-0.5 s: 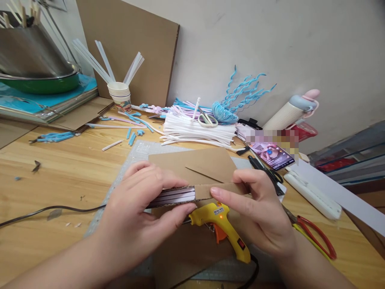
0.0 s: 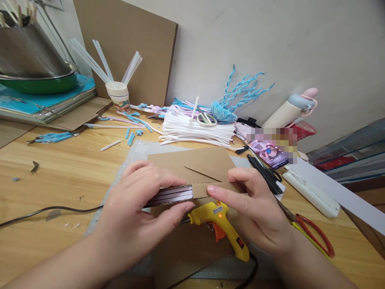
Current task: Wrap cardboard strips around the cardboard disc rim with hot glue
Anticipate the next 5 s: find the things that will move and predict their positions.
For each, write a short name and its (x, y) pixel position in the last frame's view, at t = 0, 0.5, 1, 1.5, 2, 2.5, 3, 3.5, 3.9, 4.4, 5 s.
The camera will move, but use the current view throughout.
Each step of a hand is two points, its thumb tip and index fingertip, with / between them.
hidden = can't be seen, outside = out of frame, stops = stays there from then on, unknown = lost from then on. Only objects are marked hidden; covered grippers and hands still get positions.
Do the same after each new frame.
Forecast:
layered cardboard disc: (179, 195) (179, 196) (184, 200) (185, 195) (189, 192) (190, 193) (188, 194) (185, 196) (186, 197) stops
long cardboard strip: (232, 188) (231, 188) (232, 187) (228, 181) (235, 174) (208, 179) (236, 177) (240, 179) stops
left hand: (186, 197)/(183, 190) (185, 196)/(184, 191) (170, 196)/(200, 187) (164, 193)/(198, 191) (165, 190)/(197, 185) (167, 193)/(194, 186) (173, 194)/(182, 189) (175, 197)/(182, 182) (176, 197)/(183, 181) (177, 198)/(184, 183) (178, 198)/(188, 197)
right hand: (229, 198)/(208, 189) (225, 200)/(207, 191) (233, 197)/(209, 195) (224, 192)/(202, 192) (219, 180)/(202, 182) (209, 187)/(200, 185) (219, 185)/(205, 184) (234, 185)/(207, 190) (235, 184)/(206, 183) (235, 184)/(204, 185) (234, 185)/(203, 186)

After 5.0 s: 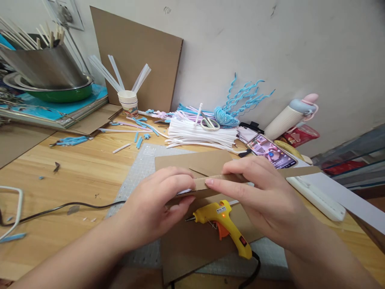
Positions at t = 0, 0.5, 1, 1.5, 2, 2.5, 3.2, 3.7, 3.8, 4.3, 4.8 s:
long cardboard strip: (241, 178) (243, 178) (244, 178) (239, 178) (236, 182) (237, 183) (228, 185) (228, 184) (229, 185) (232, 183) (241, 180)
left hand: (186, 194)/(196, 192) (188, 193)/(199, 193) (187, 193)/(196, 193) (187, 193)/(196, 191) (186, 193)/(203, 187) (186, 194)/(201, 189) (186, 193)/(201, 188) (188, 194)/(200, 190) stops
right hand: (236, 183)/(208, 183) (237, 183)/(209, 183) (242, 181)/(212, 183) (227, 188)/(208, 181) (226, 197)/(205, 180) (226, 199)/(205, 182) (217, 225)/(203, 183) (211, 228)/(202, 182) (213, 226)/(203, 182) (246, 263)/(203, 181) (289, 212)/(242, 157)

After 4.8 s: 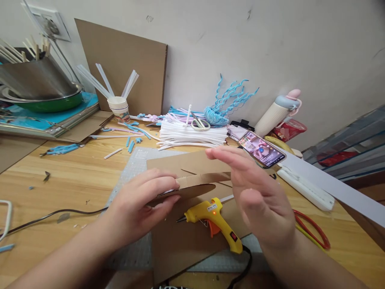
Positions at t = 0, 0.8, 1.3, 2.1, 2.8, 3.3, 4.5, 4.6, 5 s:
long cardboard strip: (221, 177) (222, 175) (226, 175) (217, 179) (215, 181) (199, 182) (195, 188) stops
right hand: (249, 201)/(213, 154) (274, 146)/(275, 176) (242, 182)/(237, 169) (203, 190)/(191, 188) (202, 192)/(188, 189) (202, 190)/(188, 190) (196, 193)/(190, 186) (198, 192)/(190, 184) (201, 188)/(188, 184)

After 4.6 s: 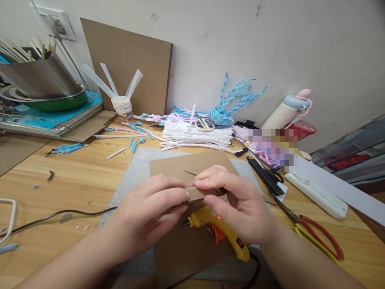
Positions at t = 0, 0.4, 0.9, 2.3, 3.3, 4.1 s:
layered cardboard disc: (192, 204) (193, 202) (192, 200) (193, 198) (195, 201) (190, 194)
right hand: (204, 198)/(196, 190) (207, 193)/(194, 189) (210, 194)/(195, 185) (209, 192)/(201, 181) (211, 196)/(203, 183) (214, 196)/(202, 187)

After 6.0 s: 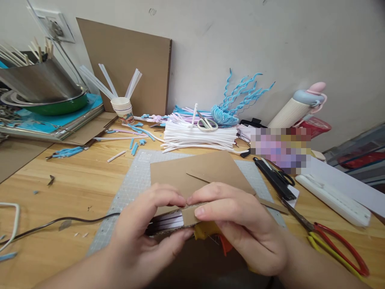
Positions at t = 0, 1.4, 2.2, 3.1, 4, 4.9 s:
layered cardboard disc: (180, 222) (177, 222) (178, 223) (179, 218) (182, 216) (186, 215)
long cardboard strip: (192, 215) (188, 216) (189, 213) (188, 209) (190, 205) (190, 203)
left hand: (186, 225)/(186, 207) (196, 230)/(188, 201) (180, 232)/(184, 188) (177, 220)/(186, 205) (181, 227)/(170, 240) (171, 220)/(176, 232)
right hand: (220, 220)/(195, 225) (218, 227)/(190, 230) (216, 219)/(191, 224) (217, 215)/(191, 220) (217, 212)/(193, 214) (216, 209)/(193, 213)

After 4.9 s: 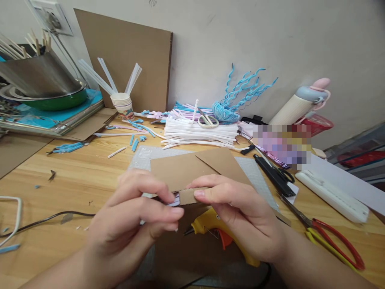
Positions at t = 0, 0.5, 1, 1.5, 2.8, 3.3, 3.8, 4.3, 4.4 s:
layered cardboard disc: (185, 208) (184, 208) (184, 208) (185, 210) (190, 212) (191, 214) (192, 216) (189, 214) (188, 213)
left hand: (171, 212)/(175, 223) (182, 215)/(177, 206) (163, 199)/(167, 209) (163, 202)/(157, 225) (174, 205)/(163, 222) (164, 204)/(172, 215) (157, 258)/(165, 283) (120, 170)/(120, 151) (132, 183)/(132, 158)
right hand: (215, 202)/(192, 206) (216, 204)/(192, 205) (214, 204)/(194, 207) (215, 201)/(196, 210) (216, 205)/(196, 215) (217, 207)/(196, 216) (218, 207)/(196, 217) (218, 203)/(199, 213) (218, 202)/(199, 212)

